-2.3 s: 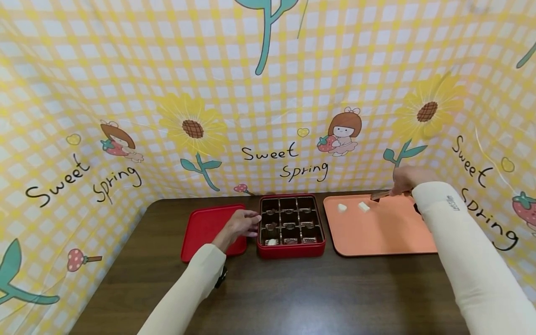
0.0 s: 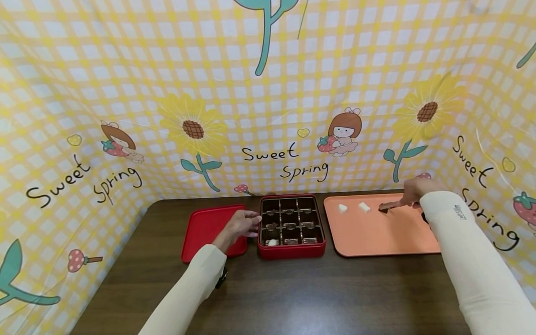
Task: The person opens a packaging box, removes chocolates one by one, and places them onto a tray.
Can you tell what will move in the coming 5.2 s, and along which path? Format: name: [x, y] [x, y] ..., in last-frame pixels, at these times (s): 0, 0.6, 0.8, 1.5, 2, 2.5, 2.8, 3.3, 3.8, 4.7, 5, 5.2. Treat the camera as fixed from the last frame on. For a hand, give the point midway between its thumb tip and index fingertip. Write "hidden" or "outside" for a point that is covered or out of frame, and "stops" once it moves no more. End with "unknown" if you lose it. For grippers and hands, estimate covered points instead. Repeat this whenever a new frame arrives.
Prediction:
small metal tongs: [394, 205] [384, 193] [372, 190] [321, 187] [300, 196] [296, 201] [296, 203] [296, 206] [295, 209] [296, 206] [297, 202] [297, 198]
right hand: [393, 205] [380, 194] [368, 191] [320, 190] [302, 195] [295, 199] [293, 201] [291, 202] [289, 206] [293, 201] [294, 197] [296, 194]

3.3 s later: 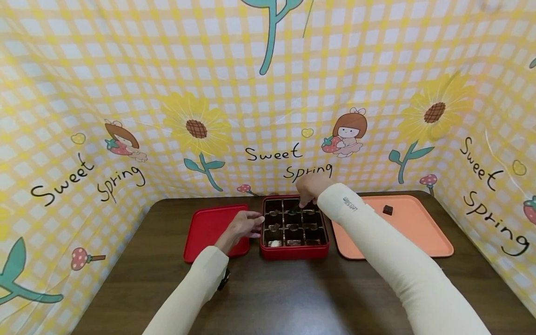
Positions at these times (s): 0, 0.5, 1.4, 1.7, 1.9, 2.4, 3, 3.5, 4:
small metal tongs: [299, 207] [298, 210] [299, 207] [301, 203] [300, 199] [312, 193] [343, 199] [353, 211] [354, 213]
round dark chocolate: hidden hidden hidden [296, 209] [295, 206] [306, 200] [337, 207] [348, 219] [350, 222]
right hand: [295, 203] [293, 207] [296, 202] [298, 198] [299, 195] [313, 188] [342, 193] [353, 206] [353, 209]

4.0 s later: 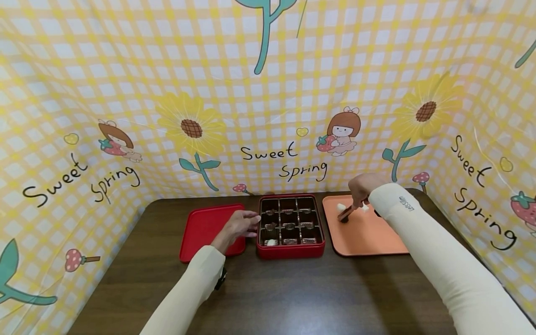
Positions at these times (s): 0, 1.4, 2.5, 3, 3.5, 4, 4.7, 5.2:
small metal tongs: [348, 211] [317, 197] [296, 216] [294, 218] [294, 220] [294, 219] [295, 216] [296, 212]
right hand: [348, 207] [318, 193] [293, 211] [289, 213] [287, 213] [290, 214] [291, 210] [295, 204]

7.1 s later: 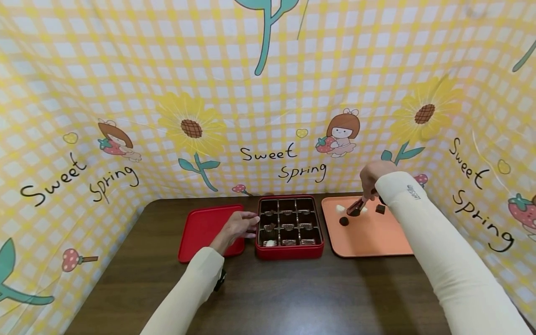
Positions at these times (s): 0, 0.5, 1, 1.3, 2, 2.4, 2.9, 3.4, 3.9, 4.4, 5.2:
small metal tongs: [358, 204] [368, 210] [369, 213] [370, 214] [346, 198] [319, 195] [307, 218] [301, 229] [299, 233] stops
oval dark chocolate: [353, 212] [363, 218] [365, 221] stops
right hand: [359, 198] [365, 203] [365, 203] [366, 204] [349, 193] [327, 193] [307, 211] [303, 222] [300, 225] [297, 230] [297, 229]

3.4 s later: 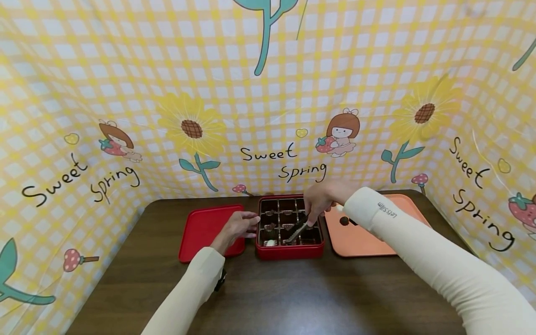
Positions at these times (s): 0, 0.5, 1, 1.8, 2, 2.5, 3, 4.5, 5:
small metal tongs: [301, 229] [299, 233] [298, 235] [299, 234] [298, 232] [299, 222] [308, 206] [386, 206] [392, 212]
rectangular milk chocolate: hidden hidden hidden hidden [291, 239] [290, 232] [298, 215] [379, 213] [386, 219]
right hand: [303, 222] [300, 225] [297, 229] [297, 229] [299, 228] [303, 217] [312, 202] [386, 203] [392, 209]

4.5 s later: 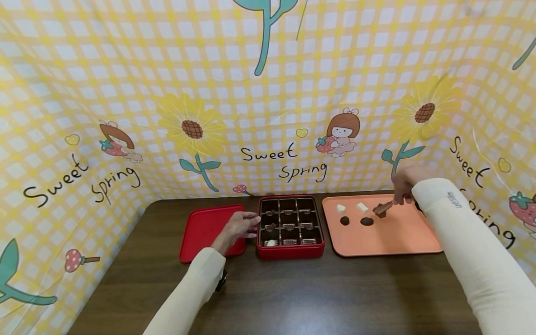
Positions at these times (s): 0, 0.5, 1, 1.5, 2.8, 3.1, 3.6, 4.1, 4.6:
small metal tongs: [387, 206] [393, 212] [393, 213] [361, 192] [281, 224] [276, 231] [276, 233] [276, 235] [275, 238]
right hand: [386, 202] [393, 209] [393, 209] [364, 192] [283, 219] [279, 224] [276, 226] [275, 230] [272, 233]

